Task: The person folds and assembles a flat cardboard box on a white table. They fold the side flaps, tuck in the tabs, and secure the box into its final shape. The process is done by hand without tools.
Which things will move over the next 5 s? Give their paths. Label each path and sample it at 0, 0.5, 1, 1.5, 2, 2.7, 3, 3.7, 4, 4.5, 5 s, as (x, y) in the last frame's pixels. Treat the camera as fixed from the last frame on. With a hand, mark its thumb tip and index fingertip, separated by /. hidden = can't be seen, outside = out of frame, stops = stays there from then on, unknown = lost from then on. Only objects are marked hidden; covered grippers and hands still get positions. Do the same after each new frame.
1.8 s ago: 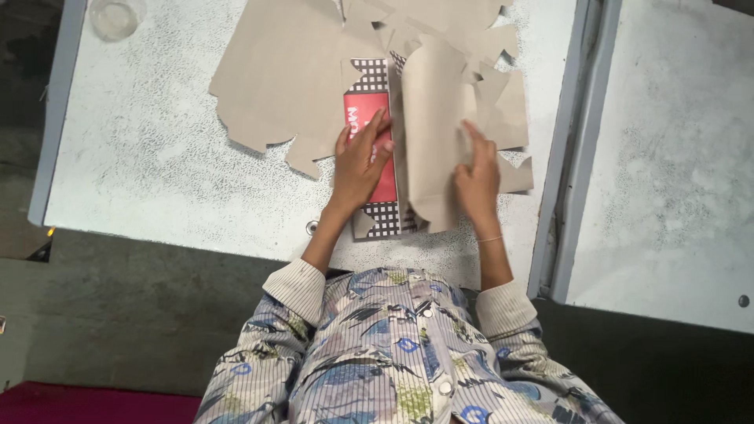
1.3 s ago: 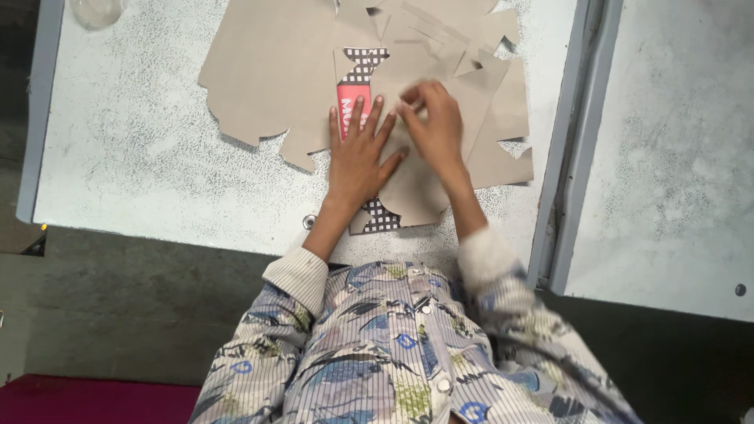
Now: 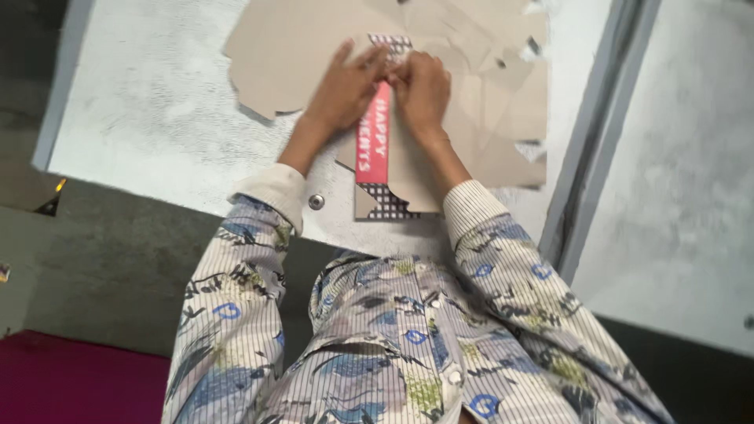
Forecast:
red and checkered Happy Moments cardboard box: (401, 132) (405, 126) (396, 125) (394, 125) (392, 119) (392, 127) (392, 127) (386, 126) stops
left hand: (374, 85)/(395, 58) (387, 89)/(391, 54) (419, 108)/(445, 80) (446, 121)/(445, 93) (443, 118)/(451, 73) (446, 119)/(449, 74) (446, 120)/(447, 73) (442, 116)/(440, 64) (441, 113)/(442, 61) (431, 99)/(440, 64) (436, 105)/(437, 63)
right hand: (389, 74)/(400, 77) (401, 200)/(415, 197) (444, 164)/(457, 143) (432, 159)/(432, 145) (427, 155)/(442, 128) (419, 155)/(444, 126) (451, 144)/(449, 131) (443, 69)/(452, 71) (447, 74)/(454, 75) (440, 99)/(452, 105) (436, 148)/(445, 155)

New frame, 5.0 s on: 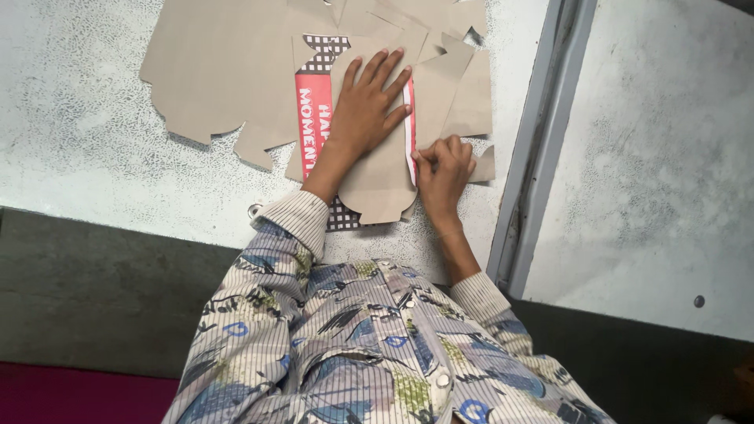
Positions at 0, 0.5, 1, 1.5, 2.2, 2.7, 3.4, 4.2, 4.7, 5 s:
red and checkered Happy Moments cardboard box: (357, 132) (372, 132) (368, 126) (396, 126) (407, 140) (407, 146) (395, 173) (393, 182) (393, 178) (394, 173)
left hand: (410, 109)/(408, 67) (388, 97)/(381, 56) (376, 203)/(341, 145) (364, 221)/(329, 148) (347, 142)/(322, 85) (361, 158)/(345, 109) (365, 96)/(376, 67) (380, 116)/(379, 109) (397, 109)/(389, 99) (391, 126)/(387, 101)
right hand: (413, 152)/(422, 159) (438, 174)/(445, 177) (434, 142)/(447, 138) (519, 148)/(521, 150) (440, 76)/(464, 71) (456, 88)/(469, 82) (441, 96)/(443, 89) (425, 102)/(412, 100) (427, 119)/(406, 82) (453, 137)/(446, 84)

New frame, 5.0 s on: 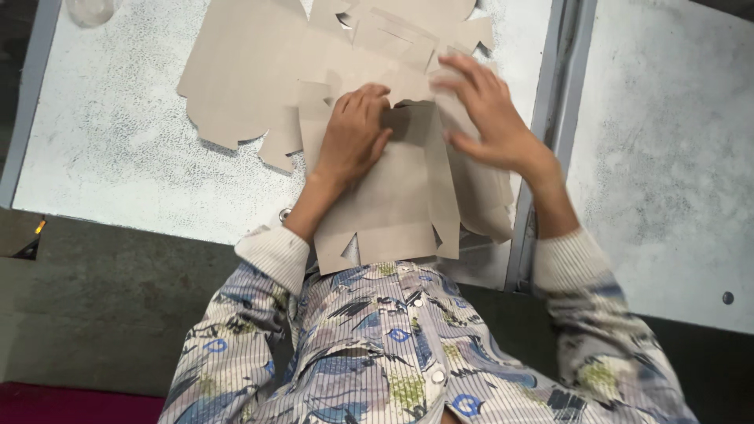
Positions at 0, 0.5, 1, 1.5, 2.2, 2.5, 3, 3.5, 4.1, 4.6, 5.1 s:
red and checkered Happy Moments cardboard box: (395, 174) (389, 162) (397, 155) (391, 154) (394, 127) (406, 133) (448, 124) (468, 125) (474, 128) stops
left hand: (389, 130)/(383, 107) (413, 262)/(406, 213) (398, 210)/(388, 207) (409, 219)/(411, 203) (441, 172)/(434, 149) (335, 197)/(350, 166) (383, 176)/(395, 173) (401, 166)/(424, 151) (426, 167)/(433, 158) (431, 175)/(438, 165) (430, 179)/(441, 172)
right hand: (447, 136)/(435, 86) (475, 239)/(437, 228) (459, 229)/(454, 226) (440, 206)/(438, 205) (435, 228)/(448, 204) (459, 221)/(452, 213) (458, 198)/(442, 167) (436, 203)/(438, 198) (451, 182)/(457, 183) (445, 186)/(459, 185) (451, 182)/(459, 181)

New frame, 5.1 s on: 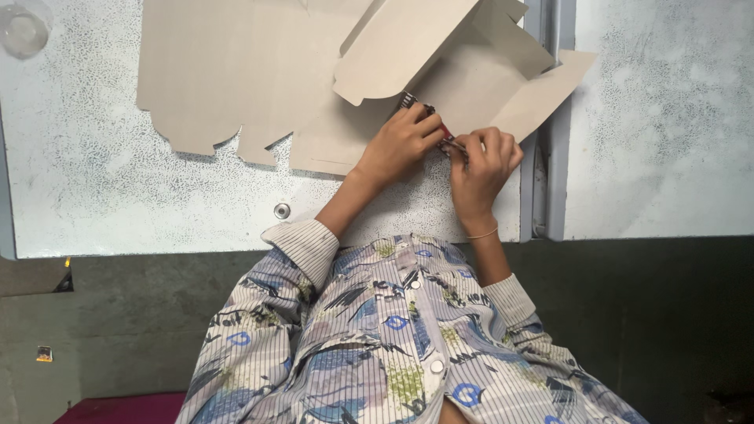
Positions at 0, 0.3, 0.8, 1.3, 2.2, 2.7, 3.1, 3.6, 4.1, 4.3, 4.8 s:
red and checkered Happy Moments cardboard box: (471, 78) (467, 75) (476, 75) (477, 77) (475, 72) (459, 89) (440, 115) (427, 161) (426, 162) (420, 167) (401, 175)
left hand: (427, 143)/(438, 134) (423, 138)/(433, 130) (432, 143)/(443, 132) (433, 145)/(439, 137) (438, 142)/(440, 134) (445, 177)/(459, 164) (394, 76)/(411, 44) (414, 89)/(406, 76) (416, 86)/(416, 81) (419, 83)/(417, 77) (270, 216)/(266, 244)
right hand: (449, 144)/(458, 142) (465, 138)/(473, 137) (464, 143)/(469, 144) (460, 141)/(463, 140) (461, 140)/(457, 125) (484, 141)/(502, 122) (506, 82)/(501, 63) (471, 98)/(456, 90) (470, 91)/(455, 90) (454, 104)/(436, 100) (451, 113)/(442, 100)

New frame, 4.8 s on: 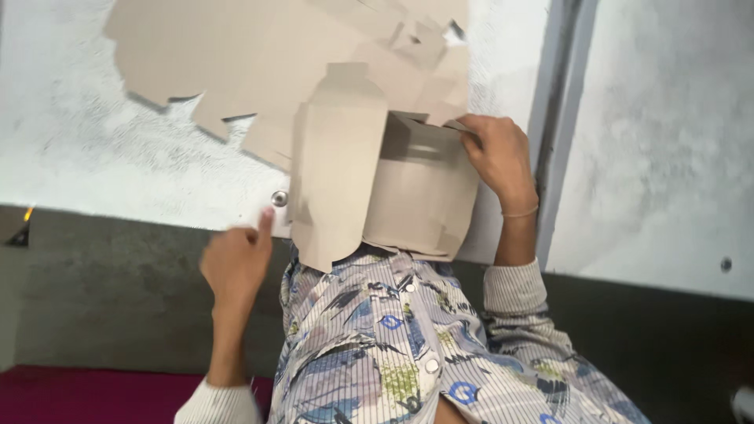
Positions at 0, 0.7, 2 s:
red and checkered Happy Moments cardboard box: (406, 186) (387, 135) (381, 134)
left hand: (271, 211)/(260, 238) (307, 163)/(329, 166) (333, 190)/(317, 157)
right hand: (462, 134)/(455, 121) (486, 147)/(472, 160) (430, 176)/(445, 123)

